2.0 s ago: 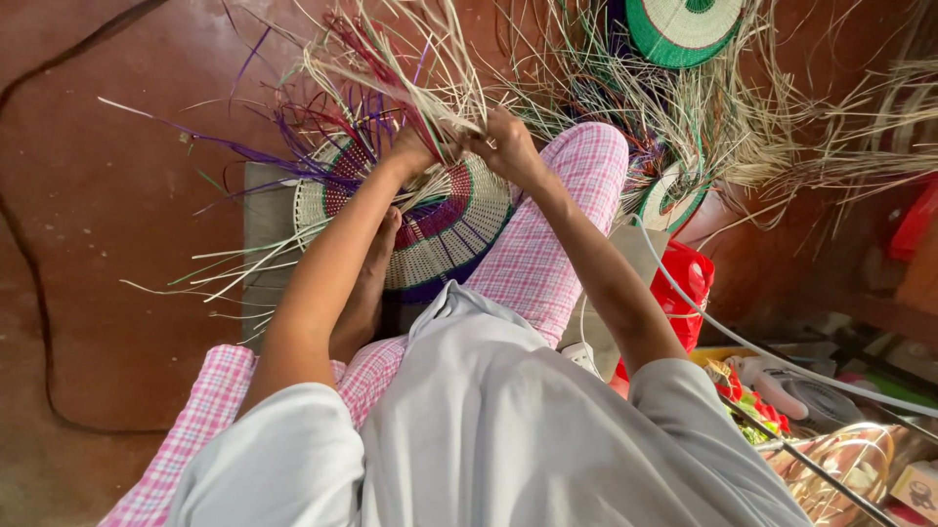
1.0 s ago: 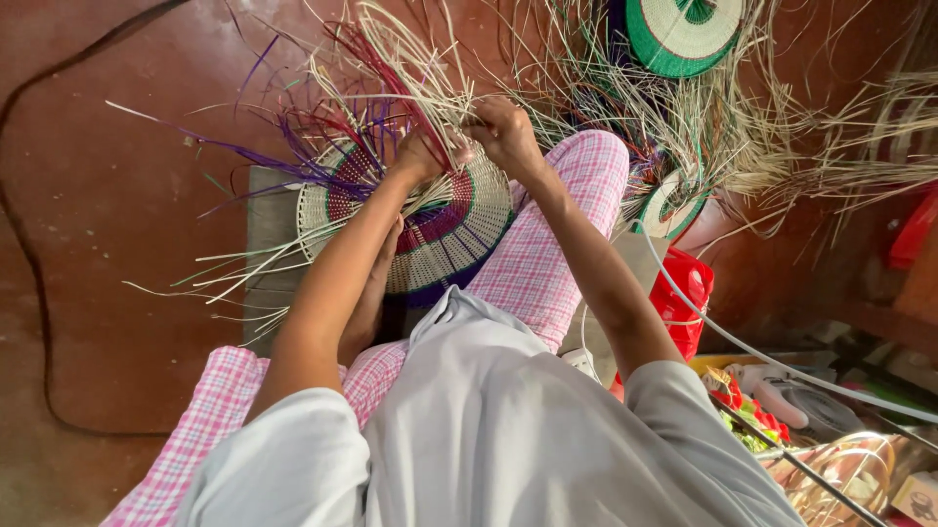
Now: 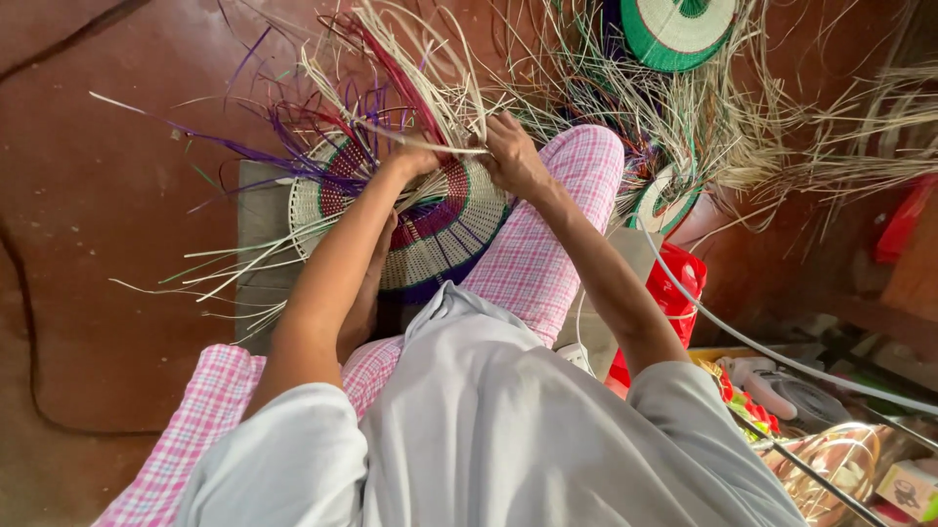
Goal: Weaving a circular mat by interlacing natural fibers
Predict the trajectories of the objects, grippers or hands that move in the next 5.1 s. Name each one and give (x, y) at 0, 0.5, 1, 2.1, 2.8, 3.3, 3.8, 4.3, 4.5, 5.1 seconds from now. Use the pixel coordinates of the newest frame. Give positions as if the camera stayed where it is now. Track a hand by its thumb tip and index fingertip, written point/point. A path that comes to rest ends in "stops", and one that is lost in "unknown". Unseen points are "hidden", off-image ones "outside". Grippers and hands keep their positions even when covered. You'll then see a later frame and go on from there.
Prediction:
left hand: (466, 149)/(456, 139) (472, 151)/(456, 143) (475, 143)/(466, 135) (411, 81)/(416, 96) (376, 23)/(373, 38) outside/(405, 1) (440, 100)/(438, 122) (457, 135)/(464, 137) (467, 146)/(464, 139) (462, 131)/(450, 126)
right hand: (472, 150)/(481, 149) (470, 144)/(475, 143) (473, 136)/(473, 137) (439, 150)/(465, 102) (592, 141)/(576, 157) (620, 234)/(654, 211) (475, 120)/(474, 134) (619, 31)/(608, 36) (476, 119)/(480, 135) (474, 109)/(475, 119)

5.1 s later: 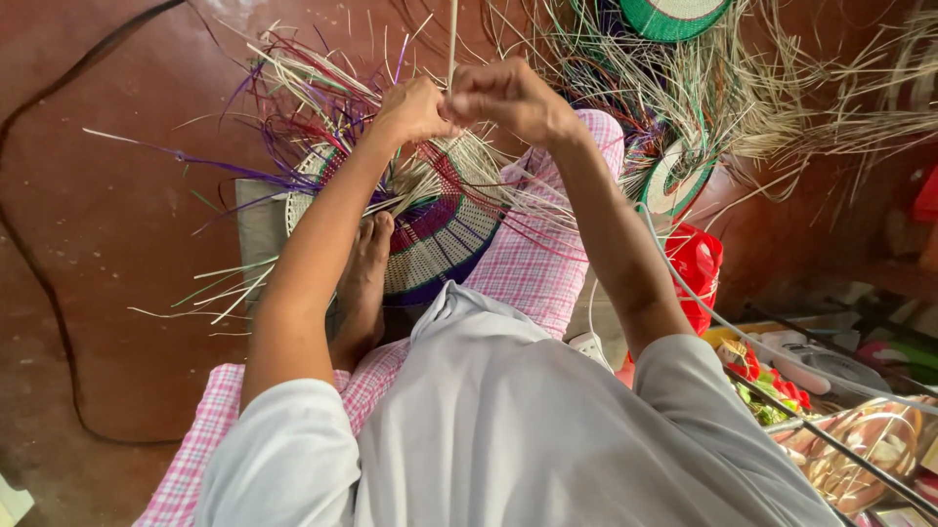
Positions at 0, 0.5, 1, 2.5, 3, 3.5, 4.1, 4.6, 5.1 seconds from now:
left hand: (453, 131)/(441, 127) (459, 116)/(449, 118) (419, 112)/(435, 120) (409, 184)/(417, 180) (405, 169)/(396, 174) (399, 258)/(381, 270) (415, 197)/(415, 208) (322, 250)/(311, 262) (395, 209)/(385, 206)
right hand: (454, 114)/(457, 122) (483, 40)/(482, 50) (457, 119)/(455, 129) (466, 115)/(463, 124) (432, 156)/(432, 157) (427, 142)/(429, 149) (411, 126)/(408, 134) (414, 215)/(398, 209) (417, 173)/(408, 170)

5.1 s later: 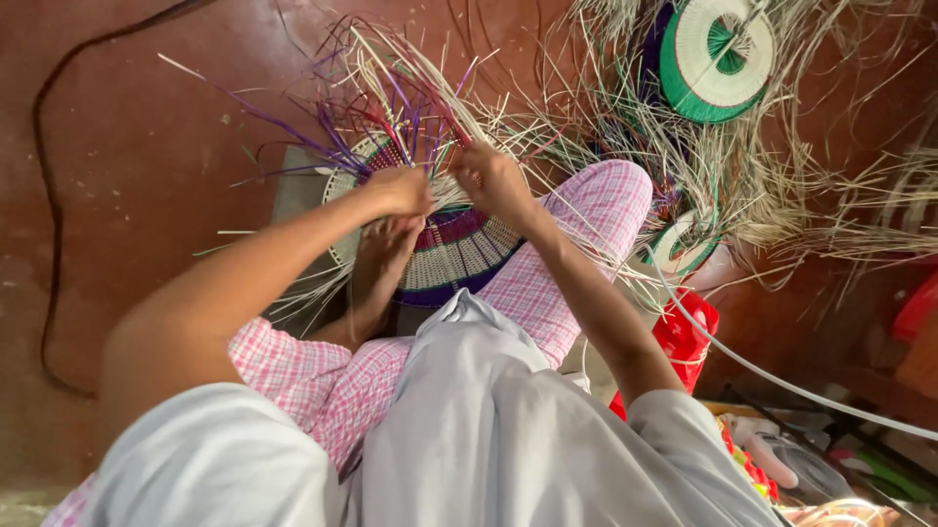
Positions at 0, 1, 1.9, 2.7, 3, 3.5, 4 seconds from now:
left hand: (423, 211)/(414, 207) (463, 75)/(467, 86) (465, 165)/(462, 161) (472, 166)/(469, 163) (470, 167)/(459, 165) (479, 162)/(471, 162) (481, 158)/(471, 169)
right hand: (460, 179)/(451, 174) (514, 143)/(512, 158) (649, 22)/(622, 18) (471, 155)/(478, 151) (484, 160)/(494, 161) stops

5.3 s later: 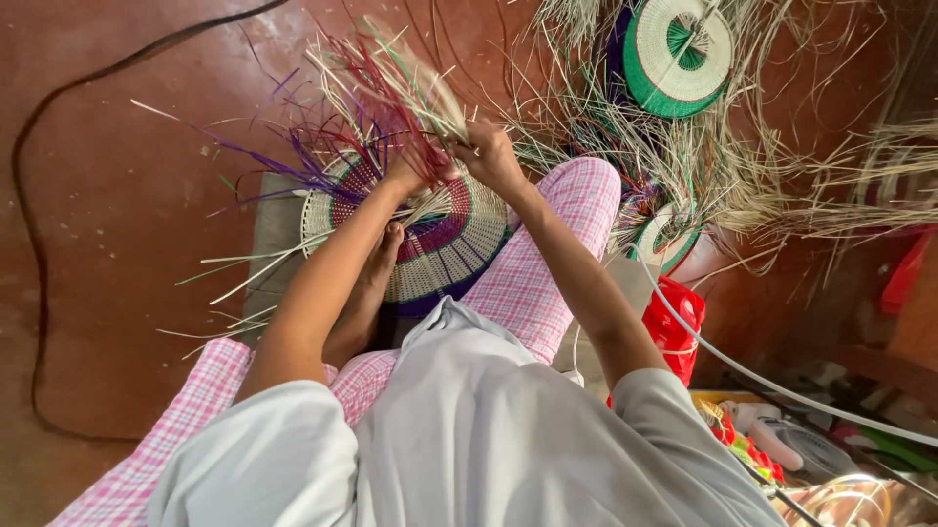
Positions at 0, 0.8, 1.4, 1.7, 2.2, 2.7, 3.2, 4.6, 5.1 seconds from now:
left hand: (453, 170)/(449, 169) (466, 176)/(459, 155) (457, 176)/(446, 171) (457, 151)/(463, 156) (452, 144)/(463, 144) (458, 146)/(465, 142) (455, 144)/(458, 136) (446, 155)/(457, 154) (454, 139)/(457, 121)
right hand: (449, 156)/(461, 155) (466, 161)/(469, 160) (465, 159)/(473, 160) (463, 160)/(477, 161) (455, 153)/(463, 148) (463, 147)/(470, 148) (462, 162)/(473, 162) (468, 156)/(475, 157) (466, 148)/(465, 147)

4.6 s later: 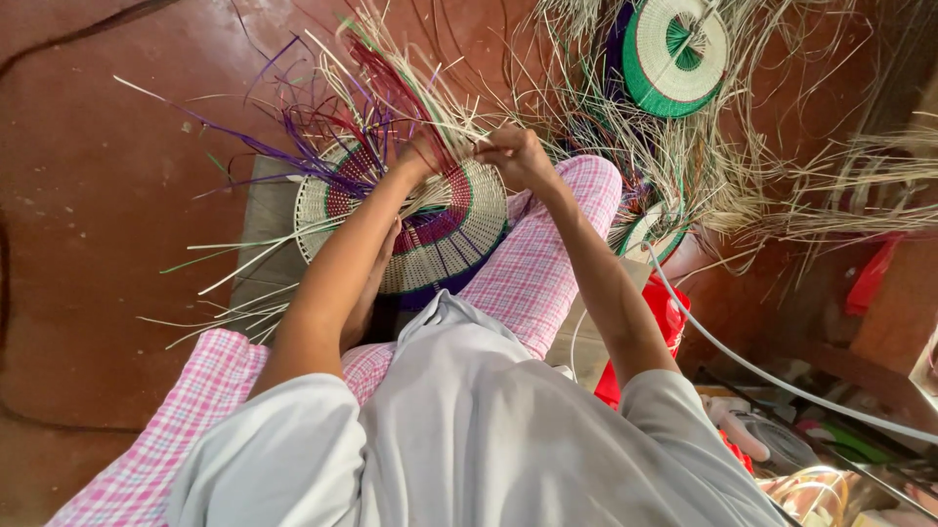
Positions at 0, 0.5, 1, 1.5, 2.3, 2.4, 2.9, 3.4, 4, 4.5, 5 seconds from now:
left hand: (447, 153)/(458, 152) (457, 137)/(460, 118) (439, 110)/(436, 127) (377, 57)/(382, 75) (485, 107)/(477, 124) (479, 149)/(469, 151) (459, 136)/(456, 135) (471, 157)/(473, 148) (469, 160)/(474, 150) (468, 158)/(468, 151) (472, 138)/(467, 140)
right hand: (473, 156)/(480, 157) (472, 147)/(471, 147) (460, 141)/(463, 108) (548, 205)/(553, 209) (590, 178)/(595, 161) (543, 157)/(543, 141) (487, 124)/(490, 135) (509, 181)/(509, 196) (564, 279)/(572, 263) (469, 139)/(480, 156) (492, 128)/(494, 138)

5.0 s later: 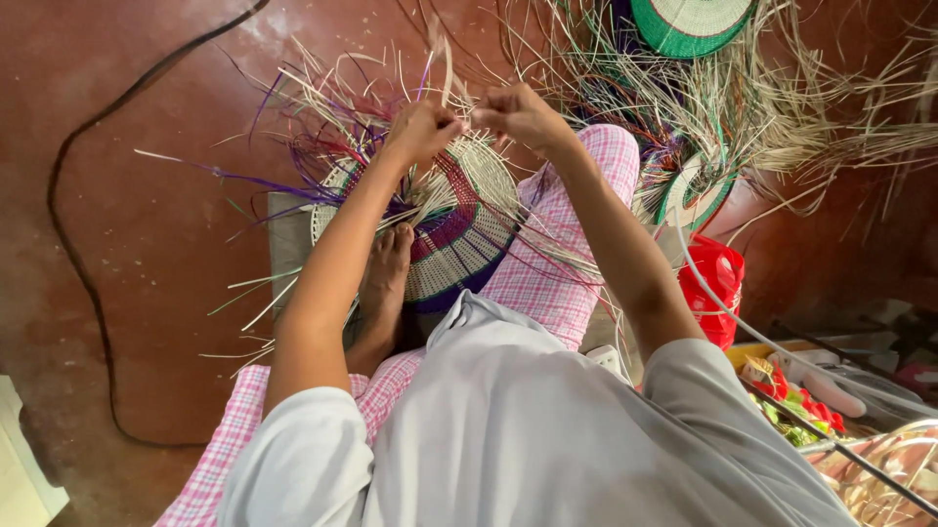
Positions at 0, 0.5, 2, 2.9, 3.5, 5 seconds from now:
left hand: (465, 131)/(460, 134) (448, 119)/(442, 127) (460, 144)/(441, 141) (429, 192)/(425, 197) (433, 193)/(431, 196) (435, 153)/(429, 156)
right hand: (477, 121)/(481, 131) (476, 137)/(475, 144) (459, 68)/(446, 86) (464, 134)/(463, 135) (493, 165)/(495, 167) (470, 142)/(477, 150)

